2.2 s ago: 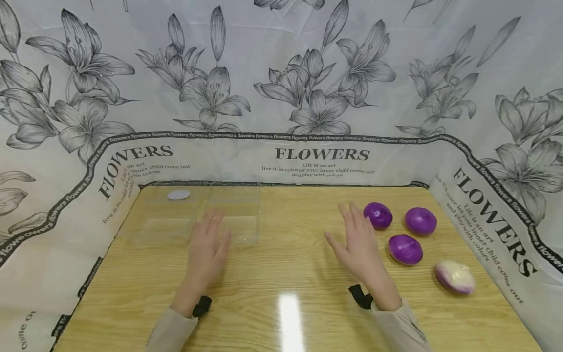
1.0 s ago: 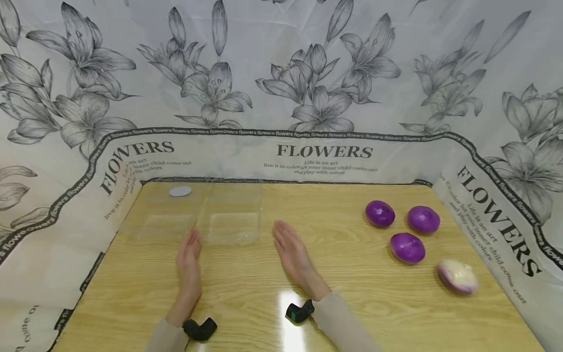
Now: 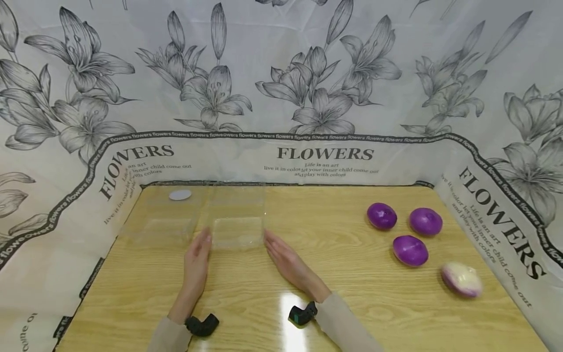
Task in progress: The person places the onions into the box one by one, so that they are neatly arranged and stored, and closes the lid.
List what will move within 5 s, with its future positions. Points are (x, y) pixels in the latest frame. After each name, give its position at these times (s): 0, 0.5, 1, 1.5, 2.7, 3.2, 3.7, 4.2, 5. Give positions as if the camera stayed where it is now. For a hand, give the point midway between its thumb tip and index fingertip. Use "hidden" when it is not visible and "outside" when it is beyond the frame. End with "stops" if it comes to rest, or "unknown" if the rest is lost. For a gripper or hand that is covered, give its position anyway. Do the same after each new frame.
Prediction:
clear plastic clamshell box: (238, 226) (244, 227) (260, 227) (272, 229) (284, 235) stops
left hand: (218, 232) (225, 234) (243, 235) (256, 237) (263, 235) (266, 238) stops
right hand: (279, 237) (285, 240) (301, 244) (312, 244) (327, 241) (326, 241) (337, 232) (377, 207) (393, 208)

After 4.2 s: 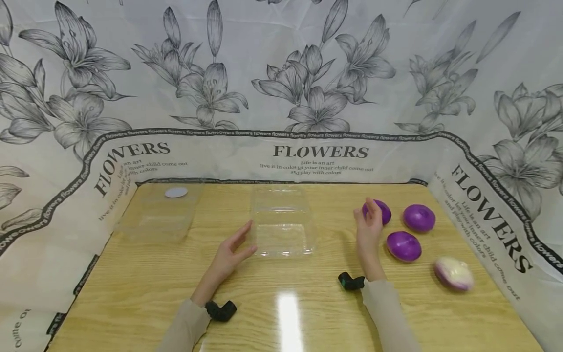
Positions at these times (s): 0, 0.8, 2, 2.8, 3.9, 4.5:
dark purple onion: (377, 212) (376, 212) (374, 208) (354, 192) (280, 220) (269, 228)
right hand: (371, 204) (388, 205) (384, 205) (364, 191) (289, 219) (277, 227)

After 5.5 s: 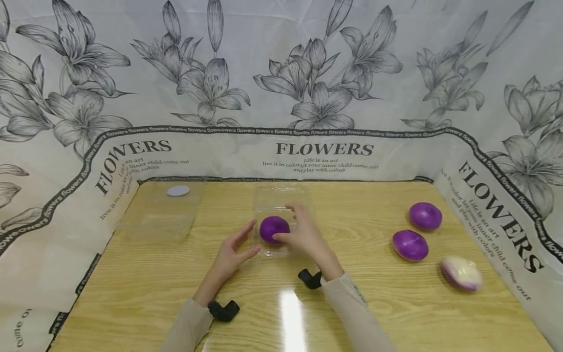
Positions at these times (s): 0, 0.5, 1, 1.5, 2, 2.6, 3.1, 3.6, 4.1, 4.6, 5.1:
lighter purple onion: (410, 244) (410, 244) (410, 244) (410, 244) (410, 245) (410, 244) (407, 236) (398, 221) (381, 210) (357, 204) (329, 210)
right hand: (288, 220) (333, 205) (400, 206) (430, 227) (417, 241) (419, 240) (417, 232) (408, 218) (391, 205) (366, 201) (338, 208)

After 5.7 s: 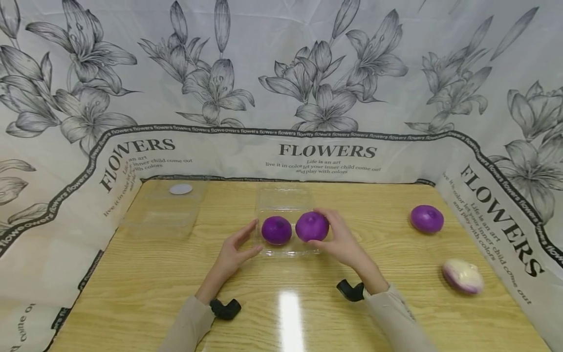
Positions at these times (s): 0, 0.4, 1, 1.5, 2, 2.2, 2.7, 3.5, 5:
lighter purple onion: (311, 227) (306, 232) (303, 238) stops
right hand: (319, 226) (312, 231) (310, 234) (310, 228) (332, 203) (335, 204) (324, 211) stops

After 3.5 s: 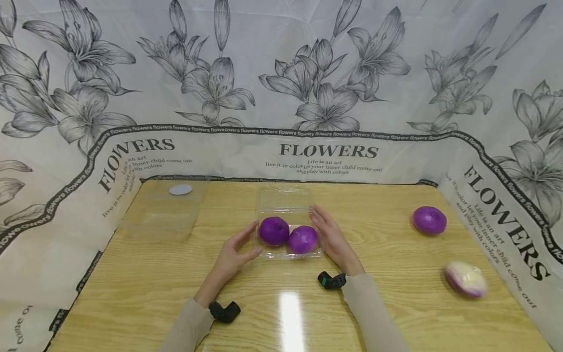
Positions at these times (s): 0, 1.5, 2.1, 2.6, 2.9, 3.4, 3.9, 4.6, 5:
left hand: (268, 235) (268, 236) (268, 236) (267, 235) (267, 237) (267, 236) (265, 234) (265, 246) (271, 252)
right hand: (322, 211) (324, 210) (324, 215) (324, 217) (326, 219) (339, 220) (332, 244) (326, 252) (323, 254)

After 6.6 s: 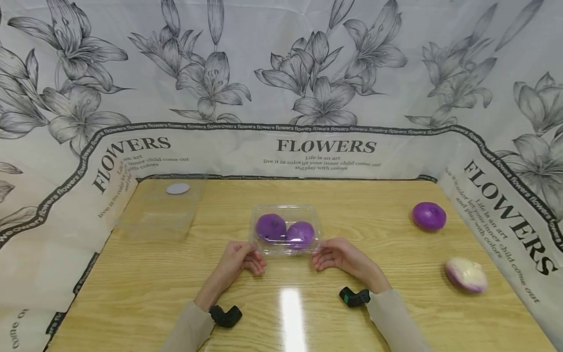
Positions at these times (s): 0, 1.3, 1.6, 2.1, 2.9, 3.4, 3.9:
clear plastic clamshell box: (286, 231) (285, 227) (285, 218) (285, 198) (285, 184) stops
dark purple onion: (271, 228) (271, 224) (271, 215) (272, 196) (272, 180) stops
lighter purple onion: (300, 235) (299, 232) (299, 222) (299, 202) (298, 186) stops
left hand: (268, 253) (263, 228) (265, 219) (269, 199) (268, 188) (268, 188) (260, 189)
right hand: (327, 250) (320, 230) (318, 219) (315, 200) (313, 186) (314, 186) (319, 187)

